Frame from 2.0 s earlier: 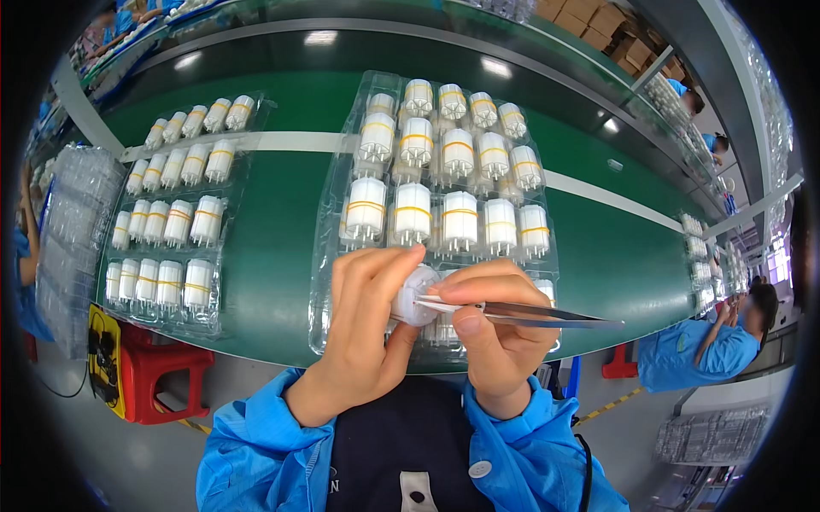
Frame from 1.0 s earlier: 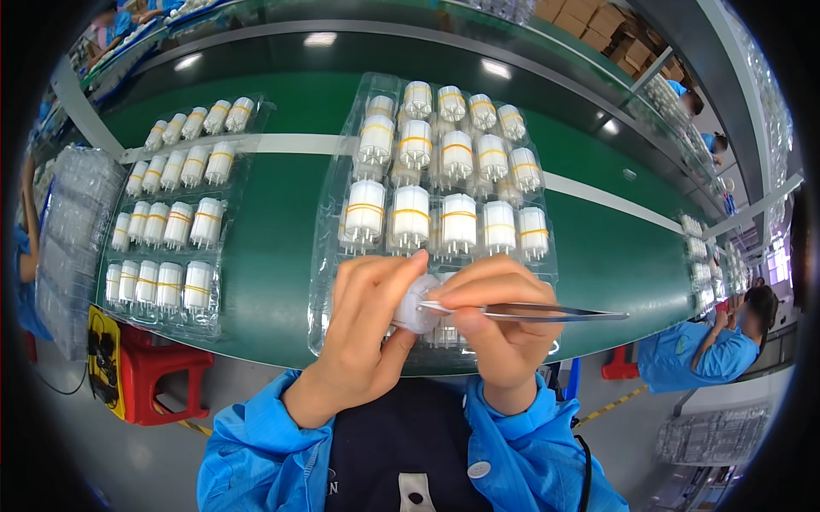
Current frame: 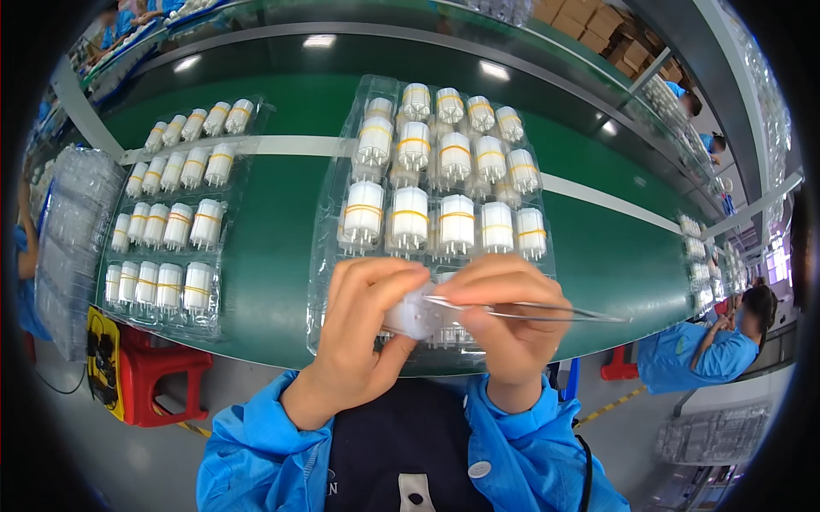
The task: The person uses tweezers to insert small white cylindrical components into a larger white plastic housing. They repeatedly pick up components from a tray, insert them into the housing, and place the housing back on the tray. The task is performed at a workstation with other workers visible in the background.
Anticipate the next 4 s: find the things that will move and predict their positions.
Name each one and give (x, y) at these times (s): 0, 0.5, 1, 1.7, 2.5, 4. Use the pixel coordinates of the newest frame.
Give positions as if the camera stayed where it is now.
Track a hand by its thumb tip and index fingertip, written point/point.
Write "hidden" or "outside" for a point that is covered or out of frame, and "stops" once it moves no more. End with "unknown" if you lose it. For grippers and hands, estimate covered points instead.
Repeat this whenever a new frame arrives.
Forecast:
metal tweezers with white tips: (525, 311) (516, 317) (514, 310) (511, 309) (513, 314) (583, 284)
white cylindrical housing with yellow band: (414, 311) (410, 300) (409, 298) (407, 298) (409, 304) (397, 306)
left hand: (405, 321)/(419, 262) (412, 320)/(418, 255) (411, 316)/(417, 254) (409, 315)/(416, 252) (414, 328)/(415, 248) (417, 335)/(402, 249)
right hand: (448, 310)/(450, 290) (444, 313)/(446, 293) (445, 308)/(446, 288) (438, 307)/(442, 291) (439, 308)/(439, 287) (575, 283)/(555, 253)

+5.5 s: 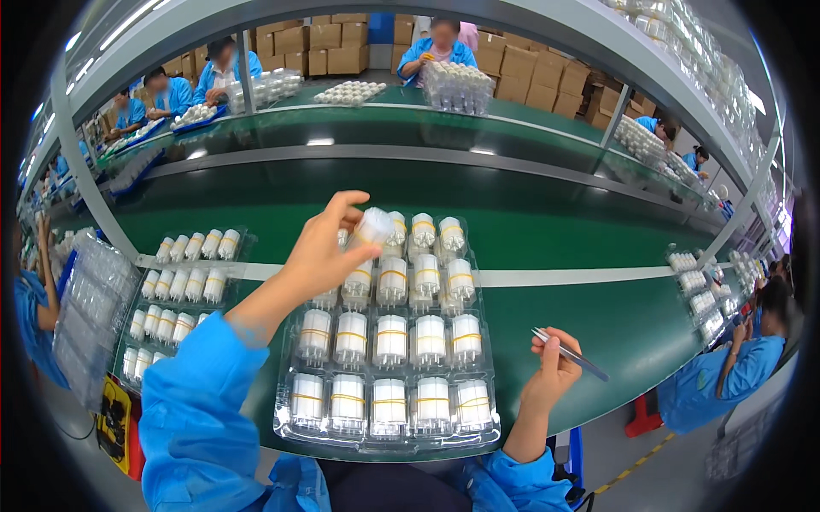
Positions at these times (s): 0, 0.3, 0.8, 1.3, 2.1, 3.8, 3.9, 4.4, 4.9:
metal tweezers with white tips: (570, 355) (553, 384) (428, 438) (405, 429) (405, 431) (405, 422) (407, 425) (400, 419) (401, 422)
white cylindrical housing with yellow band: (372, 230) (313, 399) (342, 408) (333, 411) (333, 407) stops
left hand: (375, 250)/(370, 205) (327, 424)/(322, 363) (360, 426)/(348, 383) (356, 425)/(339, 387) (347, 417)/(338, 383) (358, 428)/(338, 376) (356, 426)/(339, 375) (349, 420)/(338, 376) (350, 419)/(339, 370)
right hand: (553, 337)/(549, 331) (534, 376)/(528, 359) (376, 438)/(376, 417) (353, 428)/(352, 410) (347, 419)/(345, 409) (352, 425)/(351, 405) (354, 424)/(353, 406) (353, 417)/(350, 404) (347, 419)/(346, 410)

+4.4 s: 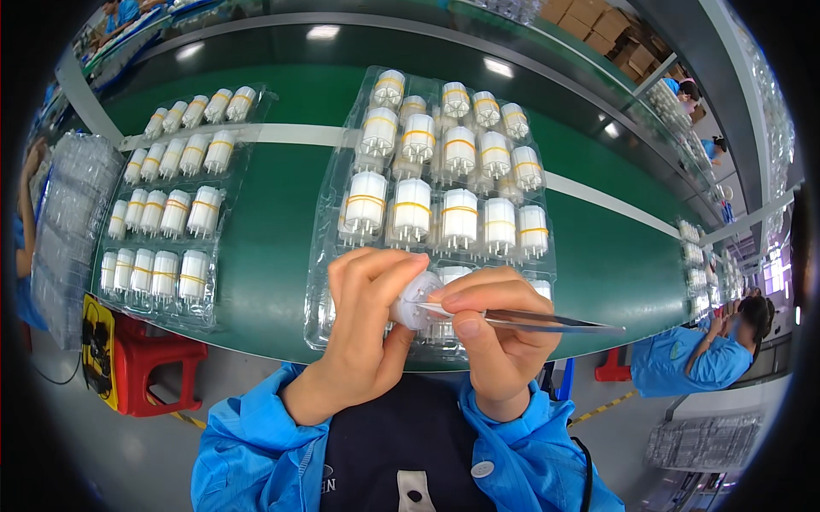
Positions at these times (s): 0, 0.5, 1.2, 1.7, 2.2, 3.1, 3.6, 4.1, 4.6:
metal tweezers with white tips: (520, 320) (517, 323) (520, 310) (506, 316) (524, 328) (515, 325) (528, 314) (525, 310) (530, 342)
right hand: (450, 317)/(450, 299) (437, 320)/(441, 308) (445, 306)/(448, 288) (440, 309)/(441, 293) (448, 325)/(452, 301) (437, 319)/(439, 304) (450, 315)/(454, 289) (449, 304)/(450, 287) (452, 345)/(457, 316)

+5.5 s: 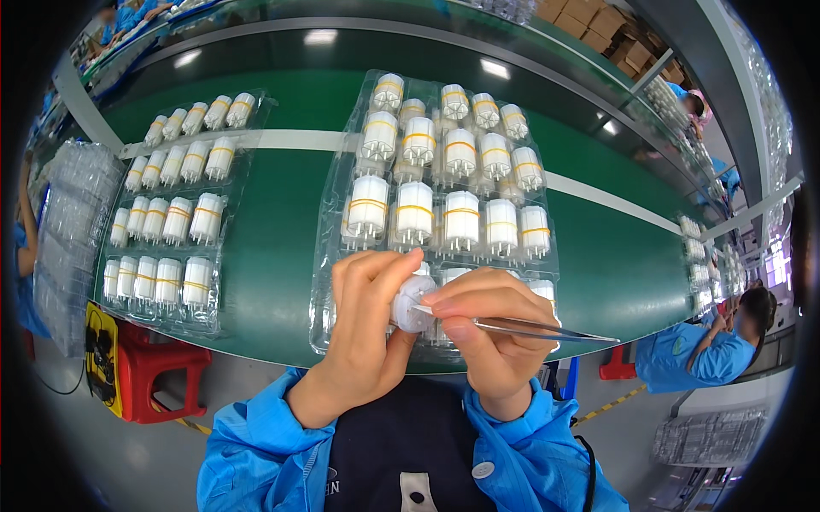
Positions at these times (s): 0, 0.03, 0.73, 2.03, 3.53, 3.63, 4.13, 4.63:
metal tweezers with white tips: (515, 326) (515, 326) (524, 315) (524, 326) (513, 313) (512, 314) (485, 326) (519, 313)
right hand: (438, 319)/(440, 304) (437, 317)/(439, 302) (447, 308)/(449, 286) (451, 320)/(454, 296) (438, 312)/(439, 297) (436, 310)/(437, 295) (425, 311)/(426, 296) (443, 306)/(446, 286)

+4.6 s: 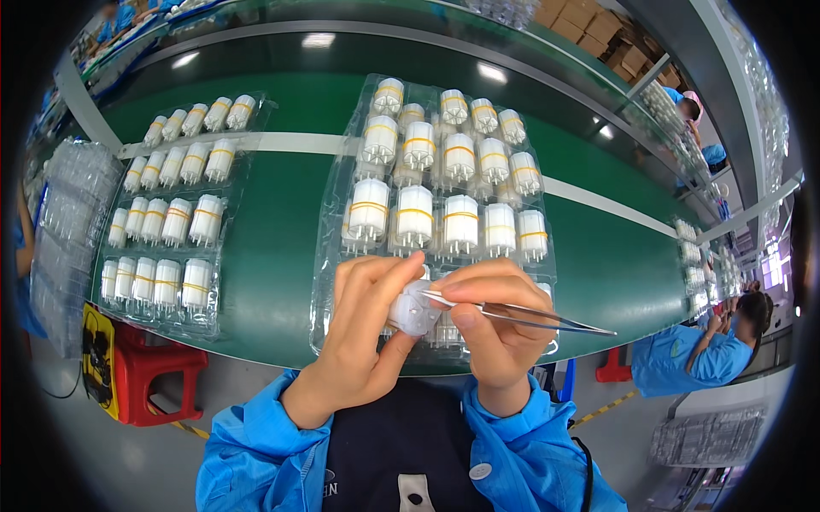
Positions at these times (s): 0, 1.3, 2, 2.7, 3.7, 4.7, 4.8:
metal tweezers with white tips: (519, 315) (515, 328) (652, 268) (609, 263) (626, 296) (551, 332) (547, 336)
white cylindrical housing with yellow band: (415, 307) (404, 302) (401, 187) hidden (421, 101) stops
white cylindrical housing with yellow band: (452, 106) (452, 106) (452, 106) (452, 106) (402, 271) (418, 324) (416, 329)
left hand: (413, 326)/(421, 256) (411, 322)/(408, 263) (416, 206)/(410, 158) (452, 106)/(431, 92) (377, 250)/(418, 205) (436, 350)/(424, 274) (437, 356)/(425, 276)
right hand: (445, 308)/(448, 289) (440, 325)/(442, 301) (637, 247)/(630, 239) (592, 244)/(582, 242) (620, 282)/(610, 268) (520, 331)/(512, 309) (515, 335)/(509, 312)

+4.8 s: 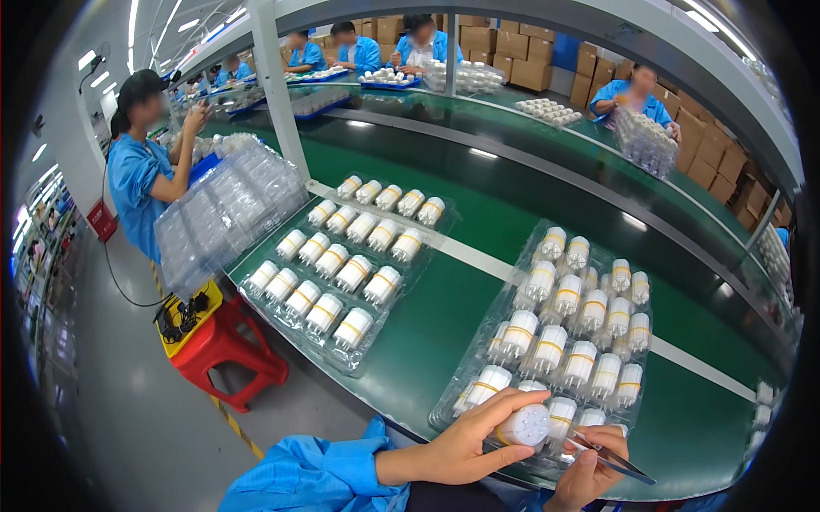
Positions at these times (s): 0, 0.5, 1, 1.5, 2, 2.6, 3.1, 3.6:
metal tweezers with white tips: (610, 458) (606, 467) (595, 468) (581, 463) (577, 461) (575, 459) (574, 462) (582, 457)
white cylindrical housing with yellow band: (523, 425) (523, 439) (510, 436) (501, 436) (500, 434) (499, 433) (494, 442) (495, 442)
left hand: (525, 451)/(545, 390) (520, 462)/(539, 411) (511, 455)/(530, 411) (499, 445)/(519, 416) (503, 442)/(516, 416) (501, 442)/(519, 416) (502, 460)/(519, 420) (502, 460)/(519, 421)
right hand: (588, 451)/(590, 435) (588, 458)/(593, 442) (567, 468)/(572, 447) (534, 456)/(545, 440) (533, 451)/(540, 439) (525, 450)/(532, 439) (529, 456)/(538, 441) (533, 449)/(540, 439)

